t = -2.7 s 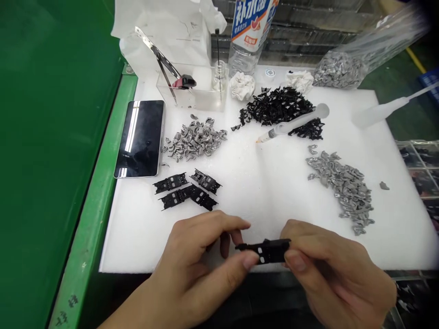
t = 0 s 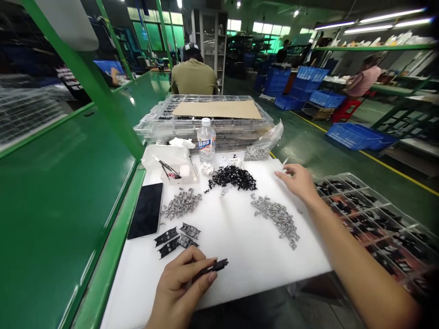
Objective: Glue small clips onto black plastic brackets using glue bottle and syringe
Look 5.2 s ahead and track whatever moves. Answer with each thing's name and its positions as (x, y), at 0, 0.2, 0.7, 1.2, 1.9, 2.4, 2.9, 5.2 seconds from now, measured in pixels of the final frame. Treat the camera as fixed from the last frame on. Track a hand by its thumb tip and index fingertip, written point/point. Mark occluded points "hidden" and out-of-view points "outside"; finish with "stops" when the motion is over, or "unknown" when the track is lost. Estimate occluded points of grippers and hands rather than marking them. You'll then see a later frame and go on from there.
black plastic bracket: (215, 267) (220, 260) (216, 238) (219, 238) (219, 239) (220, 240) (217, 235) (232, 261)
white glue bottle with long nozzle: (280, 170) (300, 162) (256, 203) (251, 205) (244, 207) (243, 213) (243, 220) (265, 171)
left hand: (215, 274)/(222, 268) (223, 264)/(224, 264) (218, 241)/(219, 253) (220, 239)/(223, 247) (221, 239)/(223, 248) (221, 240)/(223, 248) (213, 233)/(208, 258) (235, 263)/(242, 265)
right hand: (276, 170)/(287, 167) (299, 161)/(296, 160) (256, 197)/(242, 205) unknown

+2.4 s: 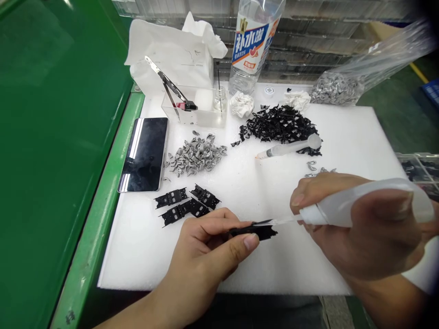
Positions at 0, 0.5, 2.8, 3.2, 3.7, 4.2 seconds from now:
black plastic bracket: (255, 231) (251, 223) (275, 273) (277, 283) (276, 275) (273, 267)
white glue bottle with long nozzle: (365, 226) (377, 255) (375, 123) stops
left hand: (259, 237)/(258, 244) (245, 221)/(232, 255) (286, 289)/(290, 281) (292, 303)/(296, 293) (284, 294)/(289, 292) (277, 273)/(273, 284)

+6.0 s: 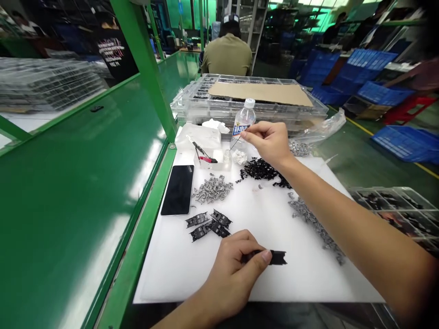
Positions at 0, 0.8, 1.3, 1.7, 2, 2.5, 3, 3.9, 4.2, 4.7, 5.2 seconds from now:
black plastic bracket: (273, 258) (263, 240) (264, 241) (264, 241) (265, 246) (268, 245) (278, 262) (282, 272) (264, 254) (266, 260) (266, 259)
thin metal rod with black tip: (237, 140) (313, 259) (307, 258) (266, 183) (240, 135) (229, 152) stops
clear syringe with orange tip: (268, 184) (268, 184) (268, 184) (268, 184) (268, 184) (268, 184) (268, 184) (268, 184) (268, 184) (274, 179) (311, 239)
small gray clip: hidden hidden hidden hidden hidden hidden (237, 178) (260, 213) (269, 226) stops
left hand: (272, 251)/(272, 269) (258, 233)/(255, 258) (257, 233)/(251, 260) (258, 234)/(255, 258) (262, 241)/(261, 263) (266, 244)/(271, 252) (279, 270)/(285, 261) (274, 278)/(279, 280) (266, 265)/(267, 254) (272, 273)/(263, 244) (271, 273)/(265, 245)
right hand: (240, 135)/(243, 139) (322, 258)/(322, 255) (312, 254)/(314, 253) unknown

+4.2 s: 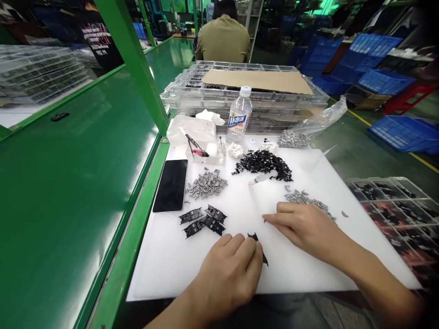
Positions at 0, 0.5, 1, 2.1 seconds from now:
clear syringe with orange tip: (263, 178) (271, 172) (308, 234) (317, 243)
left hand: (261, 260)/(263, 249) (267, 267)/(259, 238) (266, 267)/(261, 239) (268, 264)/(262, 241)
right hand: (277, 222)/(267, 221) (264, 181)/(264, 180) (289, 242)/(289, 236) (313, 228)/(321, 258)

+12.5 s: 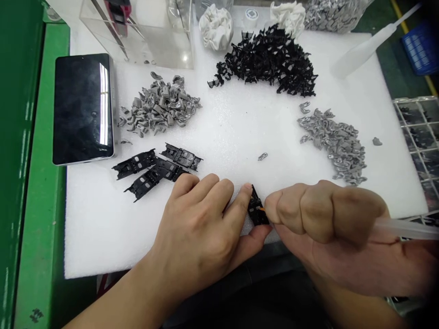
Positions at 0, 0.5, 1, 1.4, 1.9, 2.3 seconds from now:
clear syringe with orange tip: (381, 226) (406, 160) (434, 88) outside stops
small gray clip: (263, 156) (263, 156) (263, 156) (252, 158) (276, 183) (274, 211)
left hand: (264, 224)/(251, 188) (256, 219)/(252, 189) (263, 225)/(253, 189) stops

